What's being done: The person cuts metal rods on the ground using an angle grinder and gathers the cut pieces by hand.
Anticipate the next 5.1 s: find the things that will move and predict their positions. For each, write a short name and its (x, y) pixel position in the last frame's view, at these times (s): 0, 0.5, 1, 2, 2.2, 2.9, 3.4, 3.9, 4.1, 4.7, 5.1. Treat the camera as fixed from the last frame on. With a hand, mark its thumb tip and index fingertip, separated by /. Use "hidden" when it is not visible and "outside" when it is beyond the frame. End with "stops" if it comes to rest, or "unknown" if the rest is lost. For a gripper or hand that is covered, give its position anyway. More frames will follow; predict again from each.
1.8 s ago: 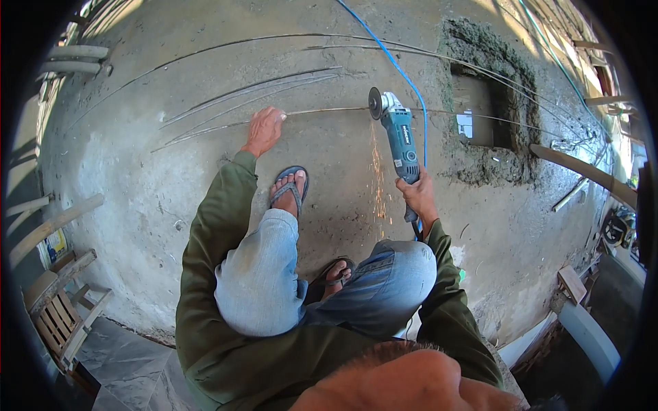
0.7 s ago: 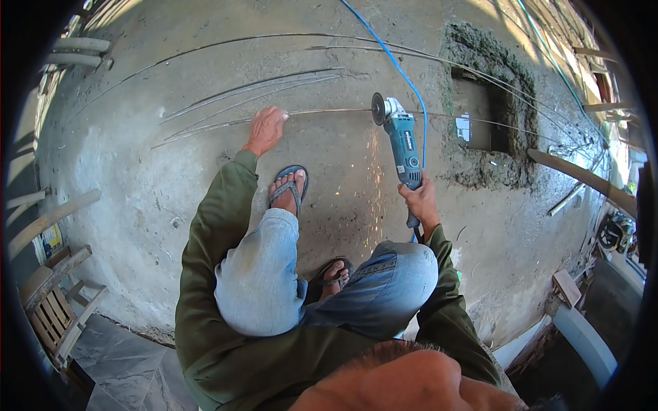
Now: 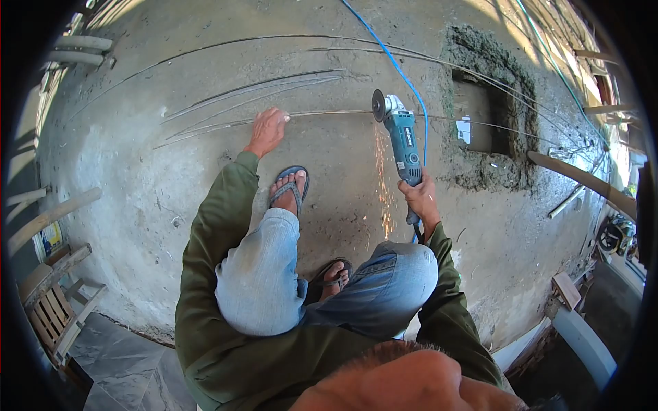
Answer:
teal angle grinder: (402, 142) (402, 142) (403, 142) (403, 143) (403, 144) (403, 145) (446, 160) (454, 174) (456, 176) (459, 190) (473, 218)
short metal rod piece: (266, 118) (266, 118) (266, 119) (267, 121) (267, 121) (264, 112) (254, 103) (251, 97) (248, 95) (258, 94) (258, 94)
long thin metal rod: (437, 116) (437, 116) (438, 116) (439, 117) (439, 116) (481, 119) (481, 119) (481, 119) (481, 119) (481, 119) (500, 126)
right hand: (402, 182)/(409, 173) (401, 184)/(409, 175) (403, 186)/(410, 175) (403, 186)/(411, 176) (403, 187)/(411, 179) (401, 186)/(409, 179) (427, 194)/(434, 193) (436, 202)/(441, 205) (436, 204)/(440, 206) (437, 216)/(442, 217) (448, 239)/(454, 239)

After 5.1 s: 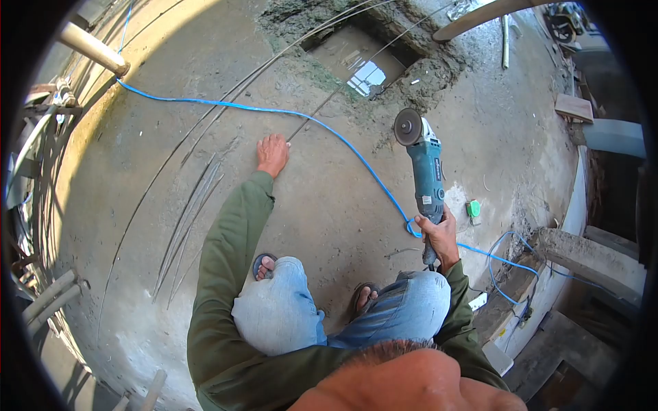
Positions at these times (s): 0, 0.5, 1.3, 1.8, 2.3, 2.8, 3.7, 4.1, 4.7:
teal angle grinder: (427, 173) (428, 170) (413, 162) (411, 163) (411, 161) (476, 221) (494, 257) (495, 261) (476, 193)
long thin metal rod: (365, 62) (364, 66) (306, 105) (279, 146) (281, 147) (281, 138) (280, 124) stops
crumpled clear plastic strip: (460, 8) (460, 8) (433, 31) (383, 60) (372, 65) (387, 66) (500, 83) (533, 161) (523, 197)
left hand: (287, 145)/(280, 141) (278, 161)/(275, 152) (205, 242)/(199, 235) (176, 312)/(174, 311) (205, 238)/(199, 236) (363, 89)/(369, 87) (445, 35)/(444, 34) (523, 121)/(528, 110) (253, 284)/(248, 277)
right hand: (418, 217)/(427, 208) (419, 214)/(426, 204) (408, 209)/(414, 200) (406, 207)/(413, 198) (405, 202)/(412, 195) (454, 254)/(460, 250) (470, 285)/(473, 282) (468, 289)/(472, 287) (460, 239)/(462, 233)

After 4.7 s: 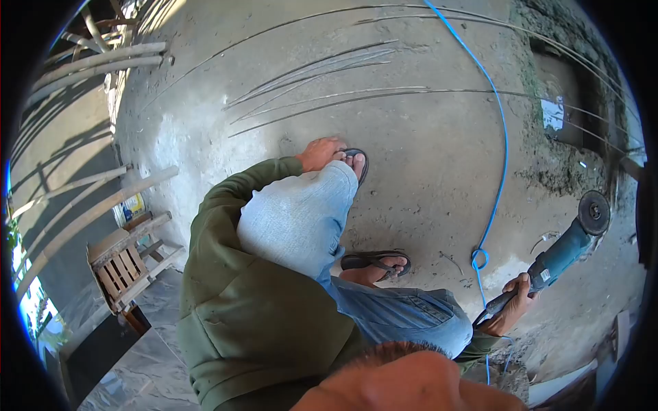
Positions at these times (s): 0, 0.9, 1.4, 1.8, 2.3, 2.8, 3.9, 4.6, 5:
teal angle grinder: (563, 253) (538, 190) (550, 220) (544, 209) (499, 171) (467, 136) (460, 129) (460, 128) (476, 142)
long thin metal rod: (452, 90) (457, 74) (458, 68) (459, 71) (466, 72) (463, 73) (460, 73) (462, 75) (466, 74)
crumpled clear plastic strip: (597, 276) (568, 290) stops
left hand: (343, 154)/(344, 148) (296, 117)/(295, 109) (308, 109)/(310, 98) (308, 106)/(309, 98) (314, 102)/(312, 98) (313, 100)/(313, 96) (312, 99)/(313, 97) (312, 100)/(312, 97) (321, 102)/(321, 97)
right hand: (527, 274)/(527, 275) (495, 251)/(504, 242) (501, 268)/(510, 261) (495, 264)/(508, 256) (479, 229)/(493, 219) (465, 189)/(476, 173) (457, 178)/(468, 167) (456, 178)/(468, 166) (464, 198)/(477, 186)

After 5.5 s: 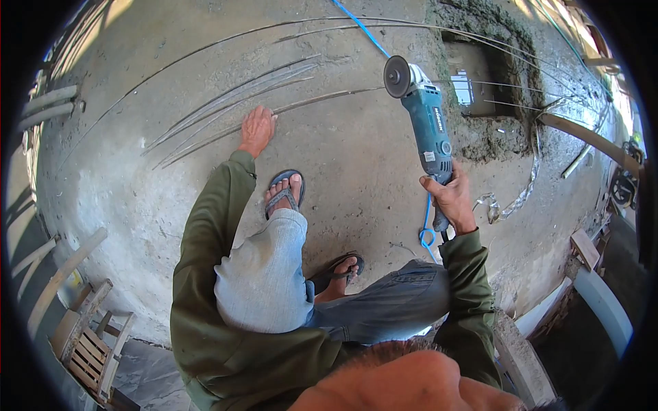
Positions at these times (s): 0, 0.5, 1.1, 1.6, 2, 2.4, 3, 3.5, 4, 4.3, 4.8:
teal angle grinder: (428, 123) (407, 135) (400, 126) stops
long thin metal rod: (375, 88) (367, 94) (357, 94) stops
right hand: (424, 180)/(433, 167) (410, 183)/(418, 170) (406, 172)/(412, 164) (405, 169)/(410, 159) (405, 169)/(410, 157) (405, 170)/(411, 160) stops

